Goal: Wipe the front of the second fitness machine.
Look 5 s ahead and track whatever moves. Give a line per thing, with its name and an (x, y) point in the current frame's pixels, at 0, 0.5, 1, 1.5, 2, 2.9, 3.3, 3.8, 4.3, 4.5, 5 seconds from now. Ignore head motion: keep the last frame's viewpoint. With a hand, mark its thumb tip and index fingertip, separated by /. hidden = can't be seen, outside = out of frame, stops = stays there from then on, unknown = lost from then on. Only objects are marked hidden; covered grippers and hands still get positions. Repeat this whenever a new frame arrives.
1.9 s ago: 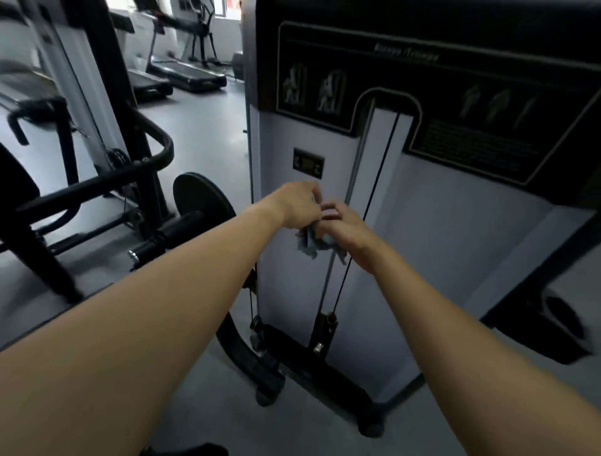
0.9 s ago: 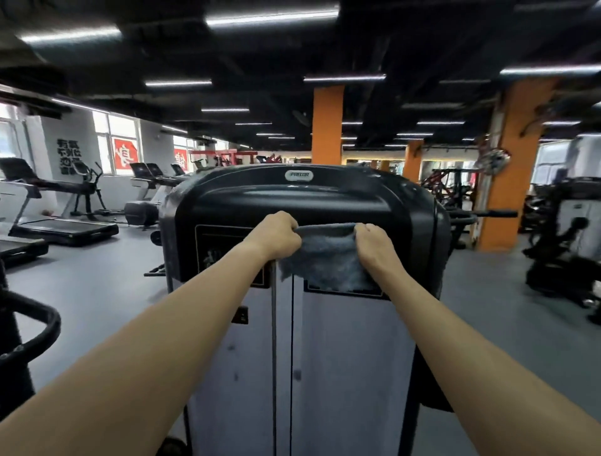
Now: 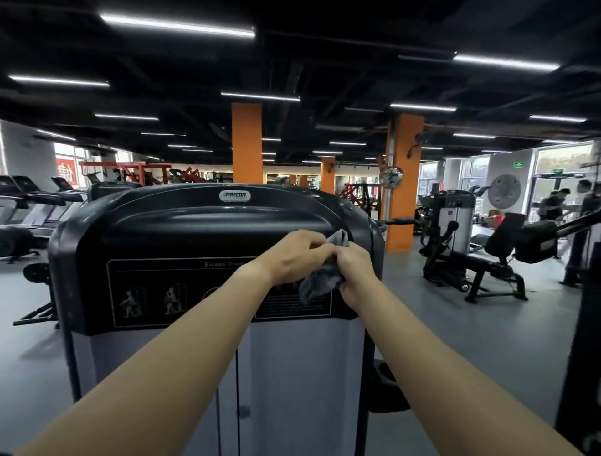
gray cleaning cloth: (324, 270) (311, 215) (266, 201) (261, 198) (238, 198) (238, 205) (213, 208) (164, 212) (157, 211) (191, 206) (185, 208)
left hand: (332, 246)/(330, 261) (256, 215)/(253, 211) (242, 210)/(239, 215) (236, 212)/(236, 212) (184, 213)/(173, 215) (176, 212)/(175, 220) (184, 217)/(176, 215) (171, 222)/(132, 219) (172, 224)/(131, 222) (172, 225)/(131, 220) (171, 229)/(132, 216)
right hand: (326, 249)/(322, 247) (290, 227)/(294, 222) (259, 208)/(260, 212) (251, 206)/(252, 209) (221, 205)/(225, 205) (241, 204)/(249, 213) (218, 202)/(223, 212) (165, 204)/(166, 207) (168, 201)/(171, 221) (197, 200)/(203, 206) (194, 202)/(192, 204)

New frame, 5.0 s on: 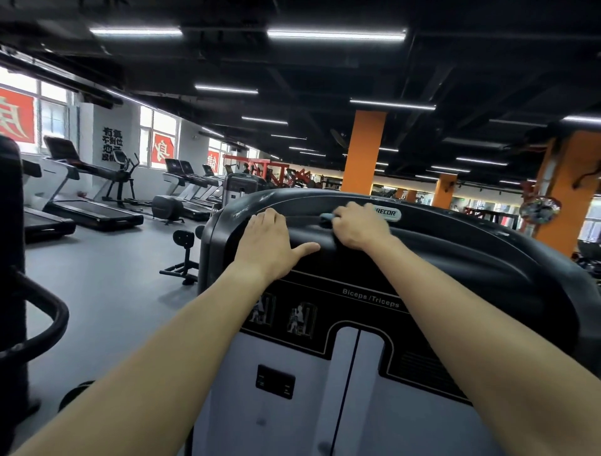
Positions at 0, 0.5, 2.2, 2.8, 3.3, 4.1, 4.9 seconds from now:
gray cleaning cloth: (329, 218) (305, 217) (454, 248) (463, 248) (446, 241) (421, 195) (359, 193)
left hand: (317, 242)/(280, 219) (315, 244)/(266, 222) (412, 235)/(397, 246) (420, 243)/(406, 240) (423, 241)/(409, 240) (351, 213)/(348, 220) (338, 213)/(332, 219)
right hand: (341, 214)/(335, 215) (317, 212)/(309, 211) (473, 252)/(467, 259) (477, 253)/(474, 256) (460, 242)/(453, 246) (409, 209)/(404, 209) (360, 207)/(356, 206)

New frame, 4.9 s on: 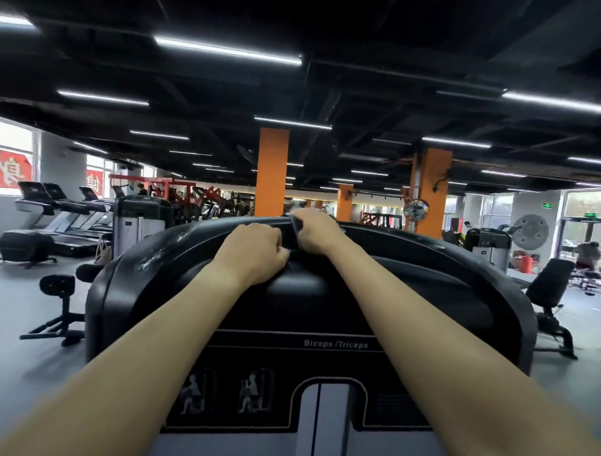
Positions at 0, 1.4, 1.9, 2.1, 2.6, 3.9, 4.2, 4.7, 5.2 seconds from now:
gray cleaning cloth: (300, 218) (312, 230) (317, 227) (287, 213) (281, 219) (289, 226) (247, 224) (239, 222) (235, 218)
left hand: (282, 245)/(275, 253) (263, 245)/(256, 254) (265, 242)/(258, 252) (264, 244)/(256, 252) (263, 243)/(255, 251) (247, 257)/(253, 262) (214, 253)/(217, 261) (184, 247)/(190, 239) (184, 236)/(186, 231)
right hand: (302, 234)/(298, 233) (319, 242)/(310, 230) (321, 239)/(315, 237) (283, 240)/(274, 225) (285, 231)/(276, 228) (291, 241)/(283, 222) (254, 242)/(244, 225) (249, 230)/(234, 221) (243, 224)/(229, 217)

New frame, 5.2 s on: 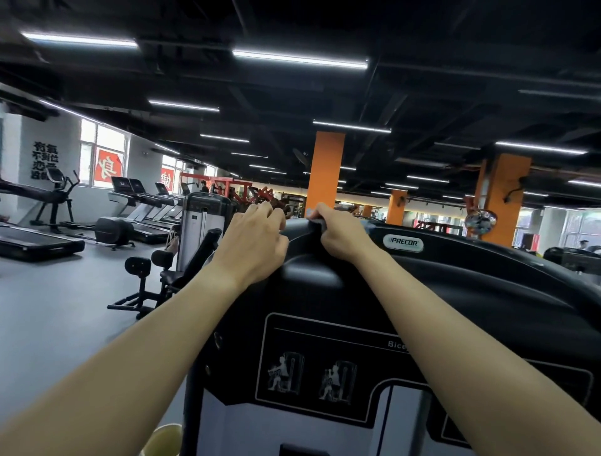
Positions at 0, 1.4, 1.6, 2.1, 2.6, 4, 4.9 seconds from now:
gray cleaning cloth: (319, 219) (278, 222) (287, 222) (325, 222) (349, 220) (229, 255) (245, 257)
left hand: (280, 232)/(281, 228) (235, 225)/(241, 227) (226, 231)/(232, 233) (236, 234)/(243, 233) (259, 231)/(266, 228) (184, 270)/(201, 264) (198, 278)/(208, 263)
right hand: (327, 225)/(313, 218) (285, 219)/(276, 218) (254, 228)/(252, 222) (288, 218)/(278, 214) (326, 211)/(313, 215) (231, 268)/(218, 257) (223, 301)/(209, 274)

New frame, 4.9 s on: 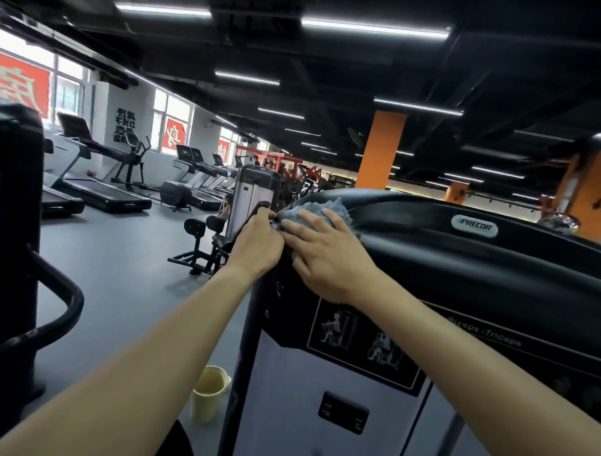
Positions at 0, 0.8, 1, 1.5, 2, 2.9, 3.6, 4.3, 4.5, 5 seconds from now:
gray cleaning cloth: (315, 215) (300, 218) (296, 239) (297, 262) (291, 283) (294, 303) (335, 275) (317, 313) (335, 267) (304, 287)
left hand: (269, 230)/(277, 219) (251, 254)/(262, 238) (259, 252)/(262, 249) (252, 266)/(253, 271) (245, 290)/(258, 285) (253, 317)/(268, 291) (292, 322)/(280, 293) (282, 321)/(285, 305) (291, 320)/(280, 283) (284, 328)/(283, 300)
right hand: (292, 252)/(279, 228) (268, 252)/(267, 233) (275, 297)/(266, 288) (279, 302)/(269, 282) (271, 315)/(264, 293) (287, 330)/(277, 298) (316, 295)/(323, 259) (296, 337)/(301, 302) (313, 289)/(321, 251) (291, 313)/(284, 277)

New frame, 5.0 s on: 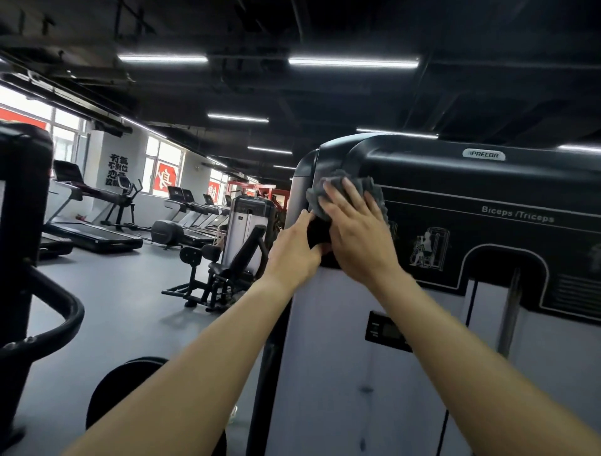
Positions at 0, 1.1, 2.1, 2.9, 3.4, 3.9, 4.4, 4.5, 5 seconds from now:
gray cleaning cloth: (345, 196) (302, 211) (325, 236) (304, 295) (281, 301) (280, 304) (286, 304) (278, 332) (277, 334)
left hand: (326, 244)/(322, 219) (246, 278)/(259, 270) (264, 295)/(276, 289) (253, 319)/(256, 311) (229, 340)/(233, 330) (208, 363)/(212, 349) (217, 374)/(222, 363) (217, 380)/(221, 367) (216, 391)/(222, 377)
right hand: (335, 219)/(323, 193) (273, 245)/(279, 226) (311, 263)/(306, 233) (288, 331)/(280, 299) (258, 341)/(259, 312) (255, 345)/(264, 318) (259, 344)/(264, 315) (256, 372)/(257, 342) (260, 372)/(255, 341)

